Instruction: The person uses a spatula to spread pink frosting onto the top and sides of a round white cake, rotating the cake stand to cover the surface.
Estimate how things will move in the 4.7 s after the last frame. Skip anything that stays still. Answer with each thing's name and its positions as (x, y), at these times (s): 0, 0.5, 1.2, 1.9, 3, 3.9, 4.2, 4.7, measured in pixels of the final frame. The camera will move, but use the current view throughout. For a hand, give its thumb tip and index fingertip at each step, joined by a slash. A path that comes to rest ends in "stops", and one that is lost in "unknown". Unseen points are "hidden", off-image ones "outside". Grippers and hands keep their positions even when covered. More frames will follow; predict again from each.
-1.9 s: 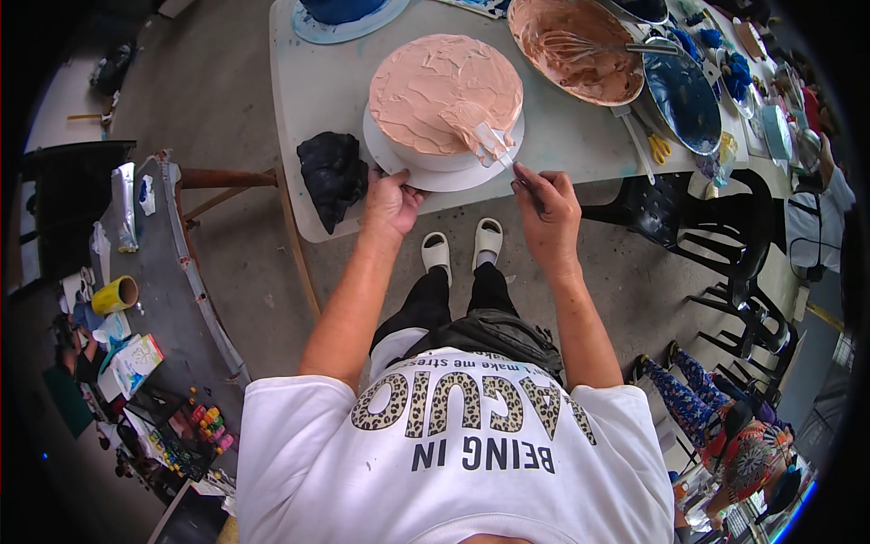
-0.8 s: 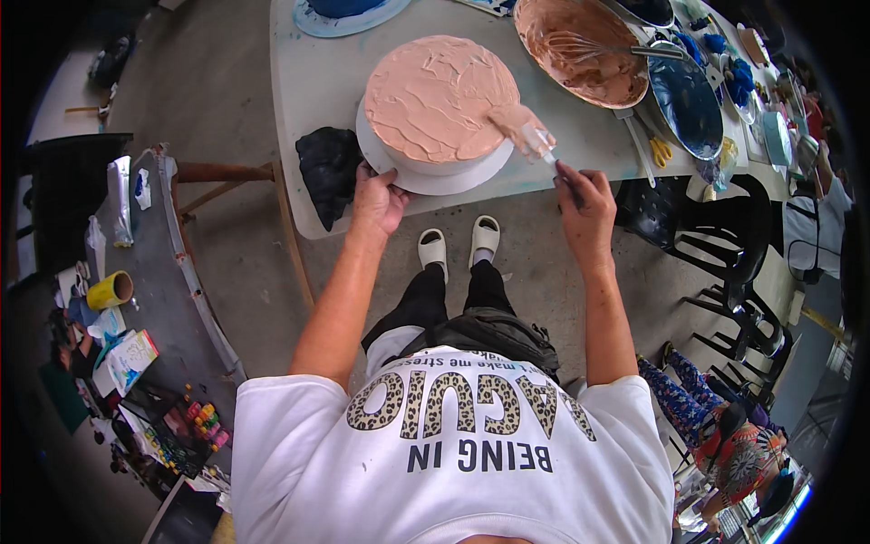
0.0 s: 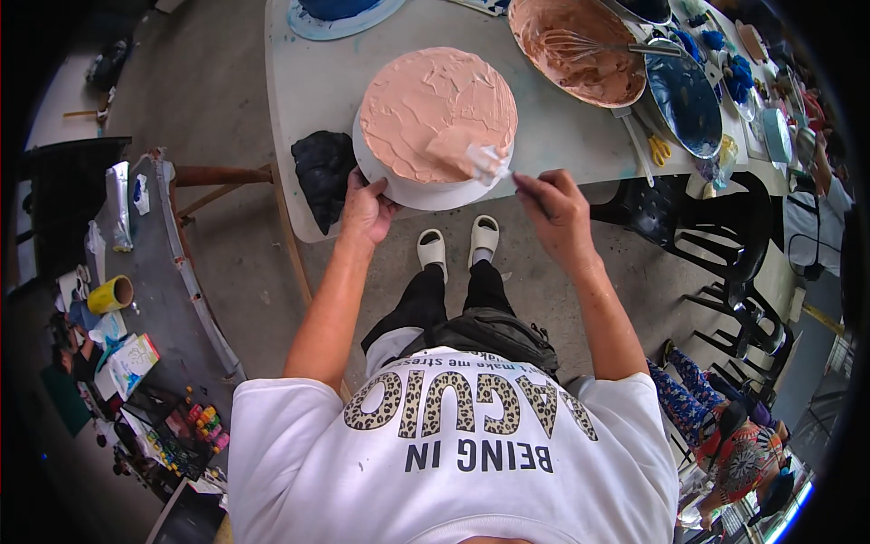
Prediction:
round white cake with pink frosting on a white board: (436, 122) (441, 138) (453, 171) (451, 153) (444, 184) (458, 200) (462, 184) (462, 197)
white frosting spatula: (493, 166) (496, 164) (530, 177) (538, 142) (513, 170) (533, 182) (536, 199) (517, 167)
left hand: (386, 179)/(373, 159) (380, 183)/(369, 161) (383, 152)/(381, 137) (339, 169)/(334, 167) (395, 232)/(396, 222) (388, 207)/(383, 193) (390, 175)/(386, 160) (393, 163)/(396, 149)
right hand: (532, 189)/(530, 171) (540, 179)/(535, 163) (565, 193)/(557, 175) (568, 169)/(564, 151) (552, 175)/(541, 162) (570, 184)/(560, 170) (578, 202)/(568, 189) (557, 172)/(545, 157)

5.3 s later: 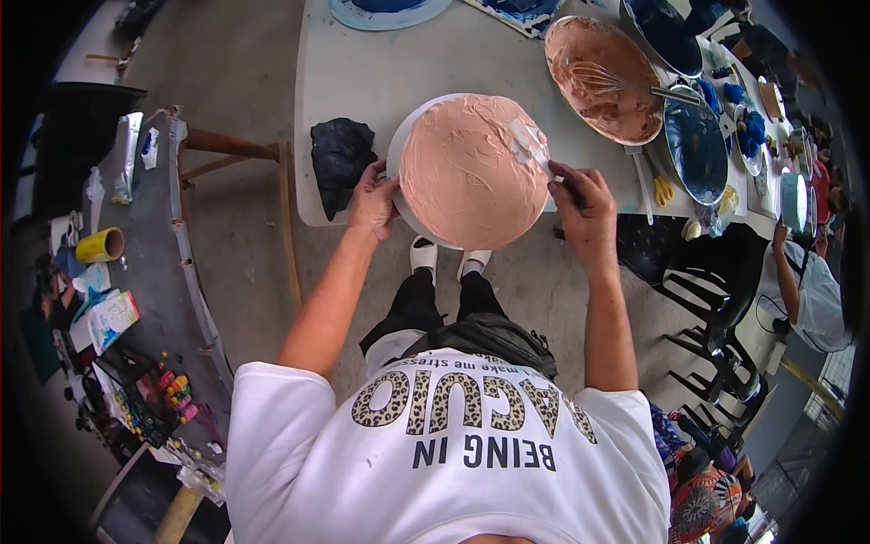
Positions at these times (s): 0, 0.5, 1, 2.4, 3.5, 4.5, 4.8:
round white cake with pink frosting on a white board: (470, 170) (471, 150) (472, 148) (464, 138) (458, 164) (465, 227) (466, 219)
white frosting spatula: (538, 154) (503, 113) (471, 151) (480, 141) (524, 123) (518, 153) (510, 187)
left hand: (399, 175)/(392, 159) (415, 189)/(402, 175) (414, 188)/(403, 173) (406, 178)/(395, 164) (385, 165)/(382, 146) (412, 171)/(422, 154) (412, 170)/(421, 152)
right hand: (556, 186)/(556, 164) (519, 152)/(520, 133) (501, 181)/(497, 162) (499, 175)/(498, 156) (554, 151)/(552, 134) (559, 174)/(552, 159) (548, 201)/(538, 185)

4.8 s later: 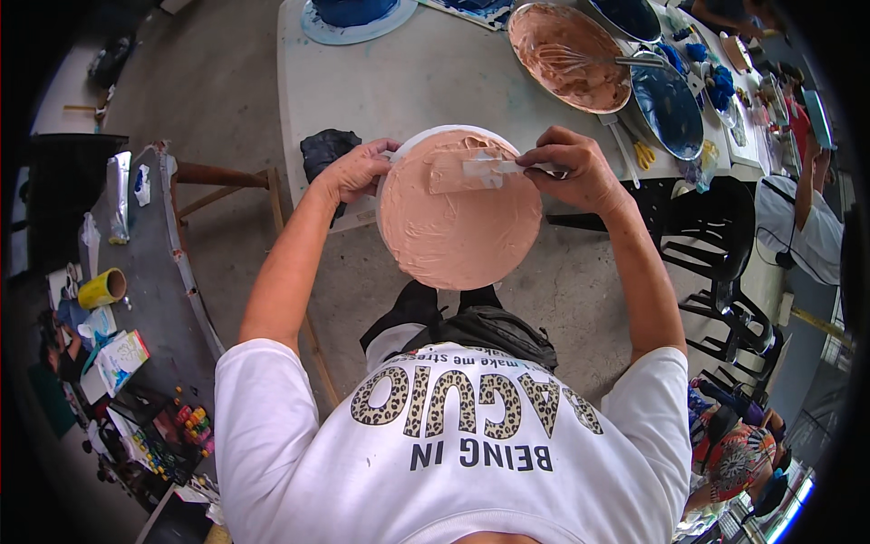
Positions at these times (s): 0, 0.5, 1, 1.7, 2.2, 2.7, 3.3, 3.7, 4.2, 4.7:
round white cake with pink frosting on a white board: (459, 207) (452, 187) (448, 130) (427, 108) (417, 101) (422, 96) (435, 126) (429, 160) (429, 173) (443, 191)
white frosting spatula: (496, 167) (530, 156) (500, 93) (490, 152) (497, 127) (470, 147) (502, 125) (516, 103) (510, 137) (493, 111)
left hand: (401, 169)/(407, 152) (388, 167)/(389, 150) (390, 163)/(375, 147) (371, 155)/(360, 140) (365, 151)/(356, 138) (388, 155)/(378, 134) (371, 165)/(362, 148) (358, 162)/(358, 148) (362, 143)/(370, 131) (385, 152)/(393, 139)
right hand: (534, 174)/(522, 160) (567, 174)/(558, 159) (519, 118)/(517, 104) (524, 176)/(516, 159) (527, 155)/(523, 139) (497, 177)/(494, 160) (536, 149)/(530, 131) (553, 131)/(545, 112) (554, 150)/(543, 134) (536, 132)/(524, 116)

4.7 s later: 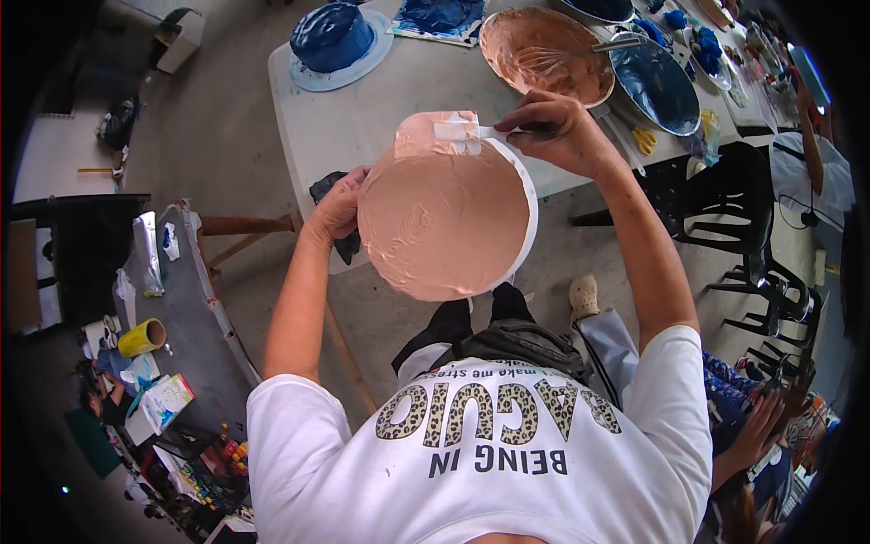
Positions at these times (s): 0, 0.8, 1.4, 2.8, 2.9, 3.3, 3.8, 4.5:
round white cake with pink frosting on a white board: (446, 215) (417, 152) (404, 128) (410, 134) (408, 135) (412, 142) (409, 136) (411, 145)
white frosting spatula: (470, 132) (502, 166) (481, 150) (487, 151) (485, 149) (481, 158) (485, 165) (491, 175)
left hand: (384, 188)/(391, 173) (361, 182)/(356, 169) (371, 185)/(359, 172) (415, 202)/(414, 181) (412, 204)/(410, 184) (409, 209)/(406, 188) (407, 205)/(401, 184) (402, 214)/(394, 192)
right hand: (516, 144)/(501, 131) (538, 191)/(529, 174) (508, 182)/(504, 167) (490, 171)/(488, 157) (487, 172)/(486, 160) (482, 179)/(482, 166) unknown

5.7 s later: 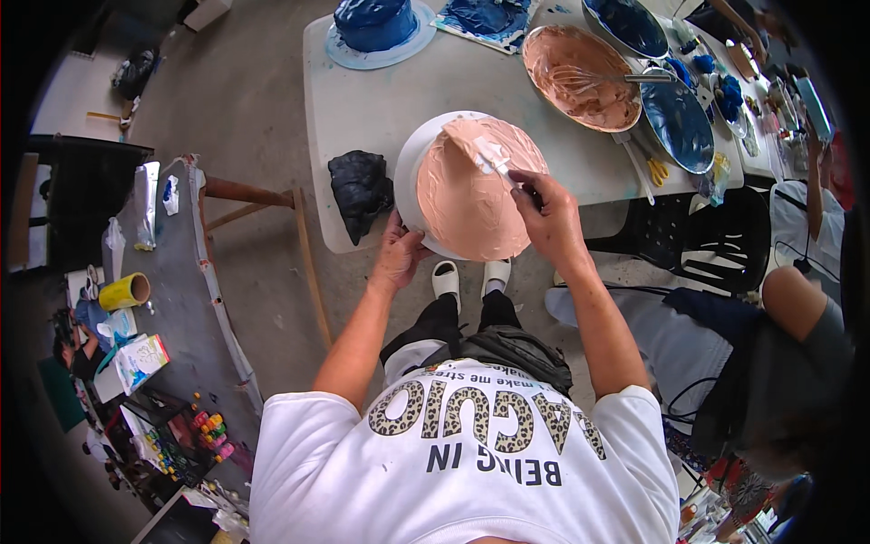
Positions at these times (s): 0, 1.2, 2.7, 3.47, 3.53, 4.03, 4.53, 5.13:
round white cake with pink frosting on a white board: (474, 186) (483, 166) (474, 159) (474, 152) (474, 153) (476, 149) (465, 136) (444, 133)
white frosting spatula: (500, 166) (490, 113) (515, 131) (509, 142) (508, 134) (484, 194) (484, 182) (535, 166)
left hand: (423, 234)/(416, 201) (441, 226)/(435, 197) (438, 216)/(430, 190) (435, 212)/(429, 185) (437, 212)/(430, 186) (434, 206)/(425, 178) (427, 193)/(416, 168) (401, 187)/(398, 165)
right hand: (519, 192)/(516, 175) (543, 114)/(517, 108) (530, 158)/(522, 137) (530, 176)/(521, 153) (528, 165)/(521, 144) (519, 224)/(504, 199) (520, 213)/(507, 190) (562, 197)/(552, 175)

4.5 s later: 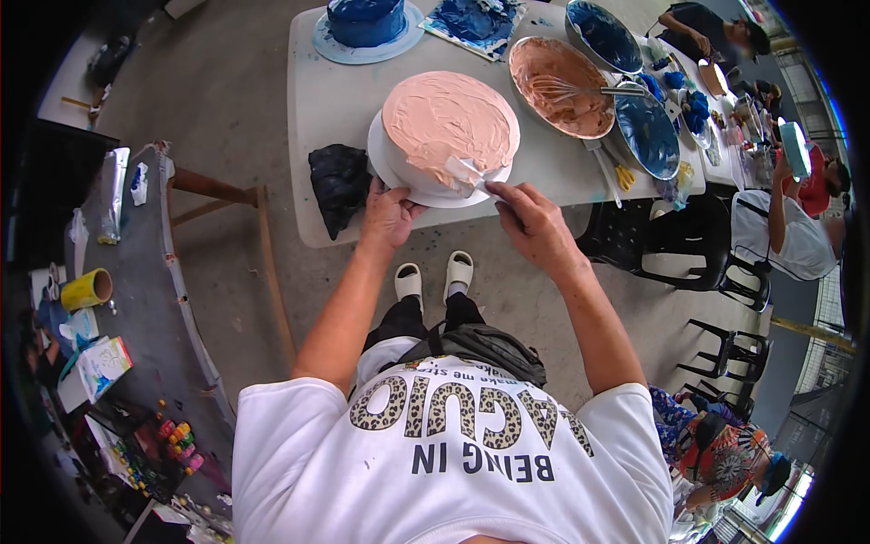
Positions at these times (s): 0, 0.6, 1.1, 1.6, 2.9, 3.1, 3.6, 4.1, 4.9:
round white cake with pink frosting on a white board: (447, 135) (427, 130) (430, 137) (439, 140) (420, 120) (415, 120) (410, 122) (398, 128) (404, 126)
white frosting spatula: (472, 177) (520, 165) (533, 148) (525, 158) (536, 143) (540, 146) (522, 139) (610, 109) (588, 101)
left hand: (407, 189)/(396, 164) (381, 182)/(377, 160) (376, 187)/(375, 163) (377, 185)/(380, 159) (393, 182)/(390, 165) (388, 186)/(379, 164) (388, 189)/(377, 161) (380, 194)/(368, 170) unknown
right hand: (506, 208)/(495, 185) (544, 194)/(536, 173) (549, 179)/(543, 158) (552, 183)/(542, 163) (545, 164)/(531, 151) (550, 161)/(534, 150) (534, 169)/(529, 150) (631, 112)/(623, 105) (605, 104)/(601, 102)

